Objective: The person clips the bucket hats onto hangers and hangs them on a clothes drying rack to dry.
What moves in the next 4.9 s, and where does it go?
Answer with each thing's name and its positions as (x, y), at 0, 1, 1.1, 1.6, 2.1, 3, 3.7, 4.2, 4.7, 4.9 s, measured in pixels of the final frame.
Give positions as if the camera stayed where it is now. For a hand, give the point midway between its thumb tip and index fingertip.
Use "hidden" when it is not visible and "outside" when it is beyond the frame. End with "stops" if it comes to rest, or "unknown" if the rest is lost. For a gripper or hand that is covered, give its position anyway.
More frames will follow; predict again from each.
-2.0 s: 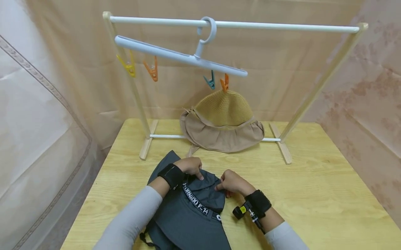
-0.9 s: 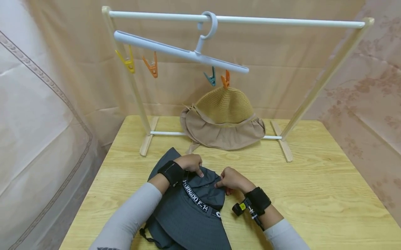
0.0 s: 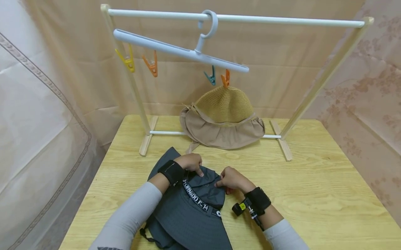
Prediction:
dark gray bucket hat: (188, 203) (188, 203) (188, 203) (187, 202) (189, 202) (195, 198) stops
right hand: (220, 186) (219, 186) (219, 186) (219, 186) (216, 180) (220, 171) (216, 169) (214, 172) (217, 172) (218, 172)

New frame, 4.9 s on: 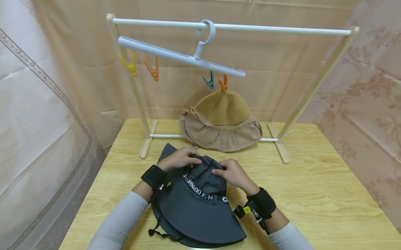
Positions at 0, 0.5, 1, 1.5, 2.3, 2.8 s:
dark gray bucket hat: (195, 197) (195, 189) (194, 175) (193, 169) (191, 158) (190, 150)
left hand: (203, 161) (201, 152) (195, 139) (191, 134) (186, 125) (180, 120)
right hand: (216, 173) (212, 169) (212, 159) (209, 154) (210, 142) (203, 128)

